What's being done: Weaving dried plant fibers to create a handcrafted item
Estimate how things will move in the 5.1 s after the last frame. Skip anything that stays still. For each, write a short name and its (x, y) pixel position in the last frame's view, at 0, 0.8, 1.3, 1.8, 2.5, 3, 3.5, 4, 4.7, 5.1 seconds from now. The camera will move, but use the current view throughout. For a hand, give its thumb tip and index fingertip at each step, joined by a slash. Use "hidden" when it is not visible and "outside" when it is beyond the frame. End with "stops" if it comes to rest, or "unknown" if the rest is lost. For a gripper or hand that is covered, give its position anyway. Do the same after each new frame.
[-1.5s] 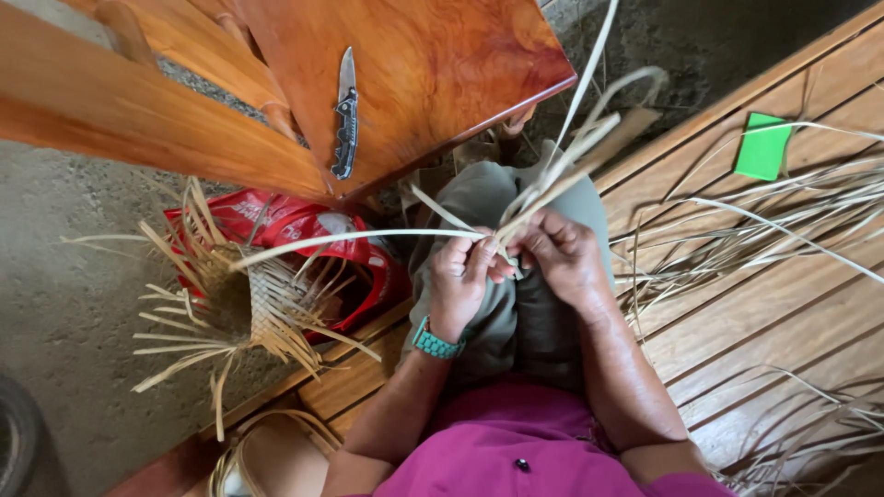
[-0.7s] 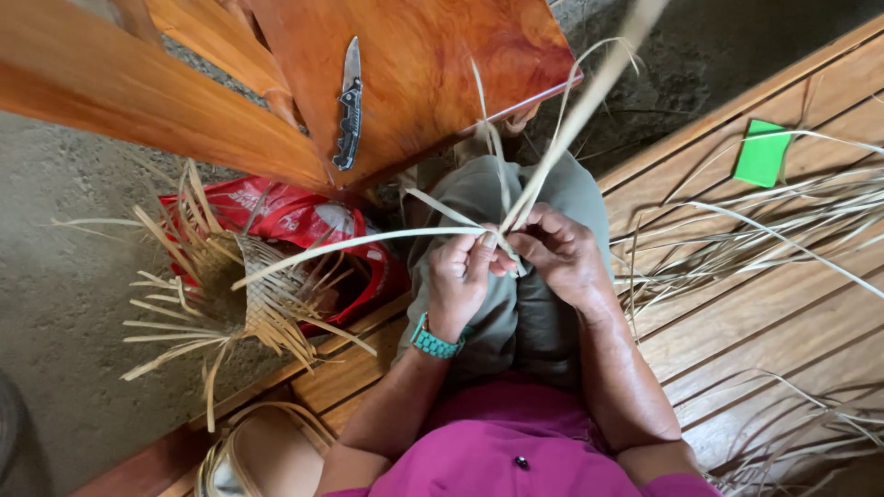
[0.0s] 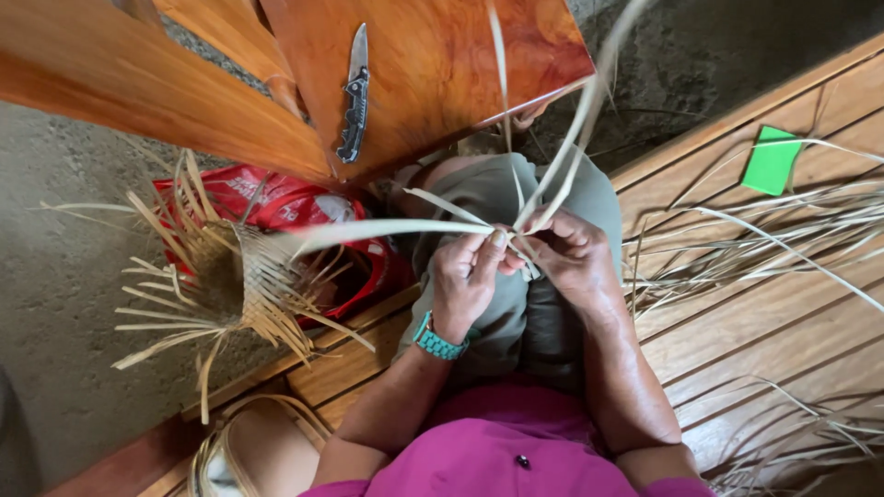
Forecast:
left hand: (501, 236)/(514, 242) (496, 227)/(510, 246) (473, 230)/(482, 228) (502, 241)/(495, 224) (507, 238)/(507, 232) (494, 231)/(500, 228) (495, 230)/(498, 230) (490, 232)/(496, 233) (497, 235)/(495, 232) (496, 236)/(496, 231)
right hand: (516, 245)/(523, 237) (518, 240)/(518, 240) (518, 236)/(517, 232) (516, 236)/(514, 234) (511, 239)/(513, 237) (517, 227)/(511, 234) (512, 222)/(508, 225) (513, 225)/(508, 228) (516, 230)/(519, 234) (516, 238)/(509, 235)

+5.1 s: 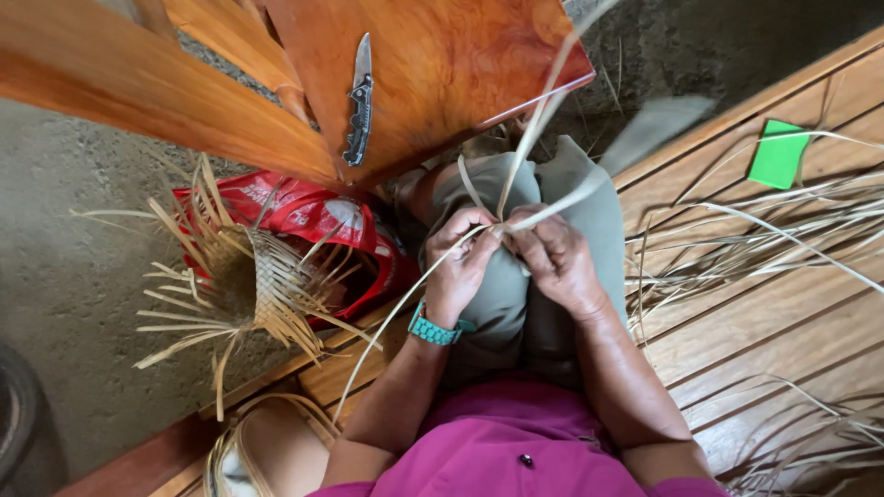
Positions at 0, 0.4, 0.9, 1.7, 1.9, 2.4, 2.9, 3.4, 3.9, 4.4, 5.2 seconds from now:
right hand: (516, 233)/(508, 230) (514, 227)/(507, 223) (502, 221)/(507, 220) (501, 217)/(503, 210) (500, 216)/(504, 214) (518, 210)/(514, 219) (502, 232)/(498, 223) (517, 215)/(506, 228) (497, 225)/(491, 225) (487, 233)/(486, 237) (510, 232)/(504, 226)

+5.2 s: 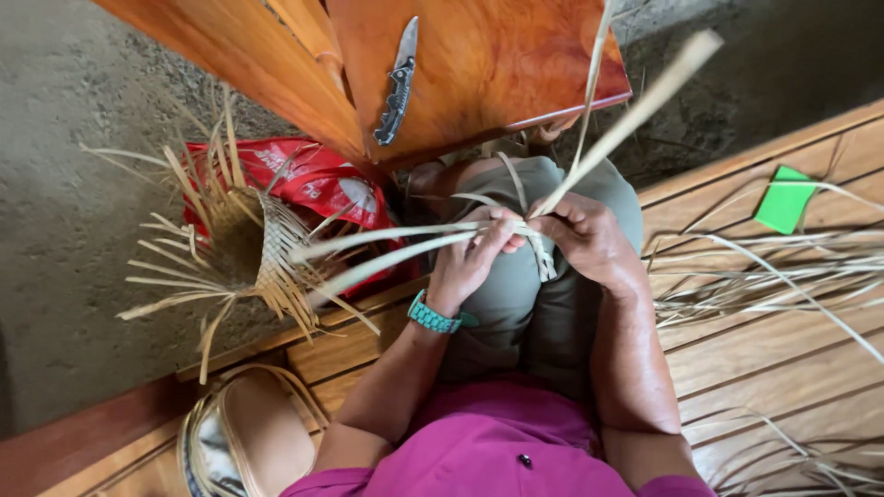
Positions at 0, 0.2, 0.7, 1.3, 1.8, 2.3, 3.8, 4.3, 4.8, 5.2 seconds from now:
small braid of dried fiber strips: (525, 228) (525, 230) (518, 235) (518, 257) (523, 252) (506, 256) (511, 238) (524, 237) (519, 234) (517, 231)
left hand: (517, 226)/(520, 222) (527, 239)/(521, 219) (515, 237)/(517, 230) (512, 249)/(515, 253) (514, 256)/(508, 254) (507, 258)/(507, 252) (502, 239)/(509, 237) (514, 240)/(510, 229) (476, 209)/(478, 213) (518, 260)/(512, 233)
right hand: (535, 230)/(531, 224) (532, 232)/(531, 224) (529, 234)/(526, 228) (539, 283)/(532, 280) (533, 236)/(531, 241) (519, 252)/(511, 247) (508, 244)/(507, 229) (528, 226)/(529, 235) (525, 224)/(528, 235) (523, 232)/(526, 238)

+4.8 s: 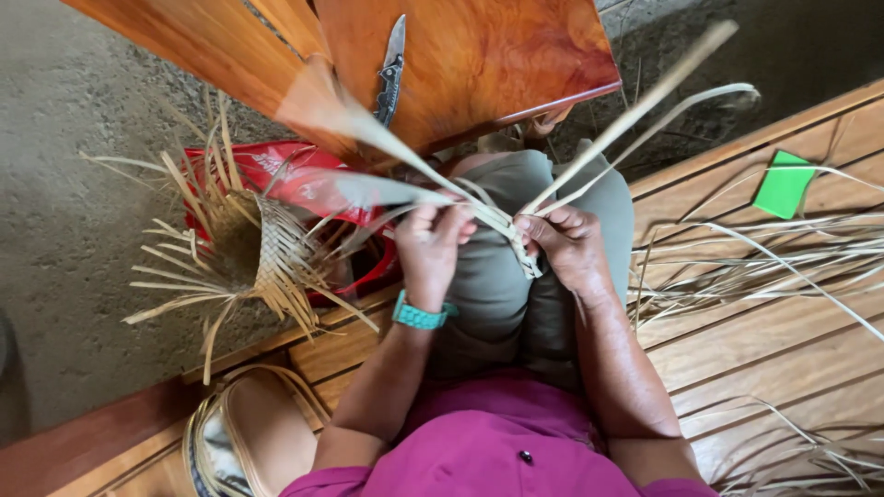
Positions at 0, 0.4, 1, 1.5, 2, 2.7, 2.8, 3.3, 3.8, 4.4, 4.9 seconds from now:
small braid of dried fiber strips: (512, 231) (509, 227) (482, 236) (490, 228) (527, 221) (542, 213) (545, 212) (530, 212) (528, 213) (522, 211) (511, 217)
left hand: (468, 207)/(471, 211) (511, 257)/(504, 230) (490, 259)/(488, 238) (479, 217)/(492, 221) (522, 219)/(524, 219) (522, 202)/(534, 222) (524, 214)/(534, 220) (527, 229)/(508, 205) (522, 221)/(512, 215) (520, 218)/(512, 214) (509, 217)/(506, 209)
right hand: (518, 220)/(521, 231) (515, 229)/(518, 234) (498, 254)/(481, 231) (497, 228)/(496, 213) (528, 211)/(530, 209) (549, 200)/(543, 203) (550, 200)/(543, 205) (533, 206)/(531, 212) (545, 200)/(539, 209) (526, 213)/(530, 204) (517, 262)/(509, 254)

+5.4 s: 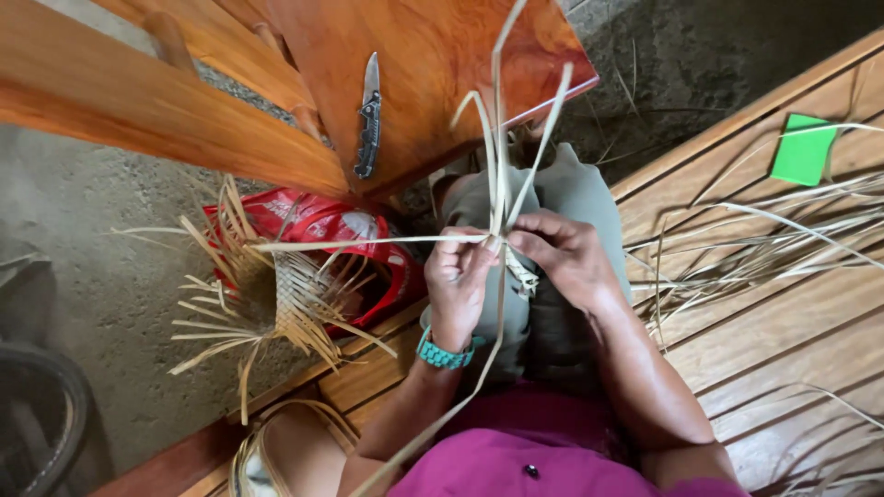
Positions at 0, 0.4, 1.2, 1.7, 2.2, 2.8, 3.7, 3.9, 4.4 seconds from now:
small braid of dried fiber strips: (497, 243) (497, 238) (485, 242) (484, 246) (478, 241) (488, 250) (492, 248) (492, 246) (502, 250)
left hand: (496, 241)/(485, 235) (494, 240)/(484, 233) (495, 256)/(485, 238) (480, 245)/(480, 231) (478, 245)/(468, 229) (484, 248)/(481, 238) (488, 244)/(490, 238) (485, 244)/(485, 239) (494, 241)/(494, 237)
right hand: (515, 242)/(512, 235) (513, 241)/(513, 241) (482, 248)/(464, 236) (492, 265)/(479, 256) (484, 239)/(480, 240) (494, 249)/(494, 249) (493, 236)/(503, 246) (495, 229)/(491, 231) (502, 235)/(499, 232)

